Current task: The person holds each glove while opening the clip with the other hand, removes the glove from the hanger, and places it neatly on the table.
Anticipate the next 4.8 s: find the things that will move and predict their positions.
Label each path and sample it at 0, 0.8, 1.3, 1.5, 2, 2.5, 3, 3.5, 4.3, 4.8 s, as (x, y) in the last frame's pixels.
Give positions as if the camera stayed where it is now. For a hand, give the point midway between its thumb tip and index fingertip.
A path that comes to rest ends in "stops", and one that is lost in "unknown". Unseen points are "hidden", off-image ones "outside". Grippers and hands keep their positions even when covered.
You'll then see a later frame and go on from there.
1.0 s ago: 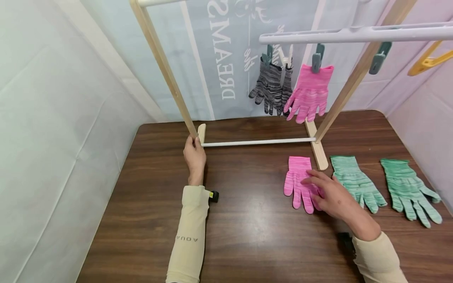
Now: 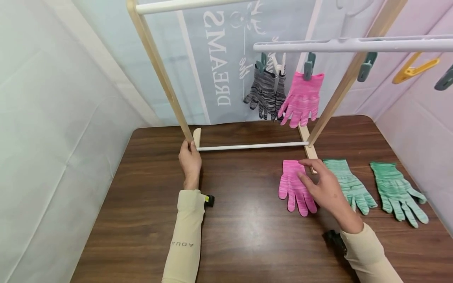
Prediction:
pink knit glove: (302, 99) (302, 99) (302, 99) (300, 99) (297, 104) (299, 111) (299, 112) (305, 113) stops
left hand: (195, 140) (195, 141) (195, 141) (195, 140) (196, 140) (196, 139) (189, 134) (259, 109) (306, 69) (317, 62)
right hand: (305, 169) (316, 135) (319, 112) (315, 112) (304, 119) (308, 126) (307, 124) (312, 125) stops

